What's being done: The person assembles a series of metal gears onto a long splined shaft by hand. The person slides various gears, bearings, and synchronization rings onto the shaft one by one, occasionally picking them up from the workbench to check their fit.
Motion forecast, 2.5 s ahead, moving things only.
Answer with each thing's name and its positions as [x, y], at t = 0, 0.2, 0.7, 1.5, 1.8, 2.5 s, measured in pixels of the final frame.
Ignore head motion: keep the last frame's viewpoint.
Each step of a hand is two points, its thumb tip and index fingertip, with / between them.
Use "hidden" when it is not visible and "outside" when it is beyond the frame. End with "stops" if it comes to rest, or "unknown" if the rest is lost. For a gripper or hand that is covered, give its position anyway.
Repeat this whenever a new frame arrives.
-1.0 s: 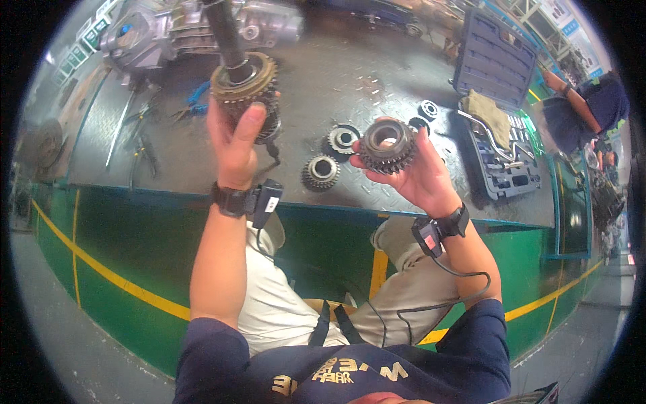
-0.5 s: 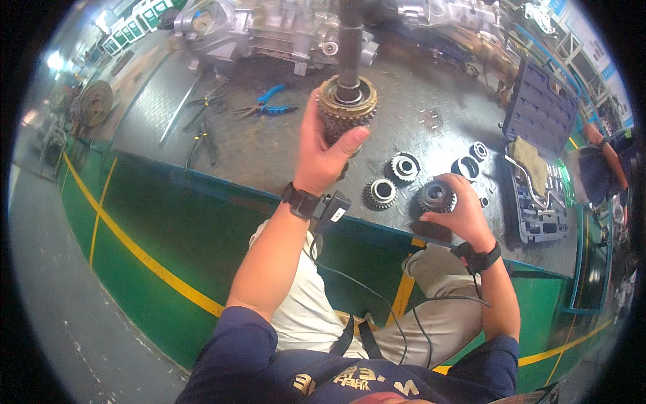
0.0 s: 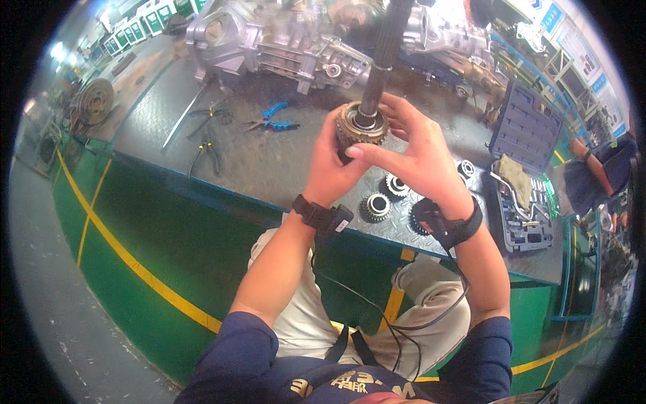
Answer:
long splined shaft with gears: [365, 117] [376, 116] [351, 127] [375, 130] [347, 119] [353, 121]
brass synchronizer ring: [362, 122] [373, 104] outside [441, 184] [438, 192] [433, 214]
left hand: [376, 151]/[354, 106] [386, 156]/[360, 108] [369, 156]/[350, 112] [381, 148]/[366, 116] [352, 131]/[351, 110] [353, 133]/[354, 111]
right hand: [358, 150]/[376, 100] [362, 128]/[372, 100] outside [434, 195]/[444, 170] [429, 205]/[439, 179] [423, 229]/[433, 202]

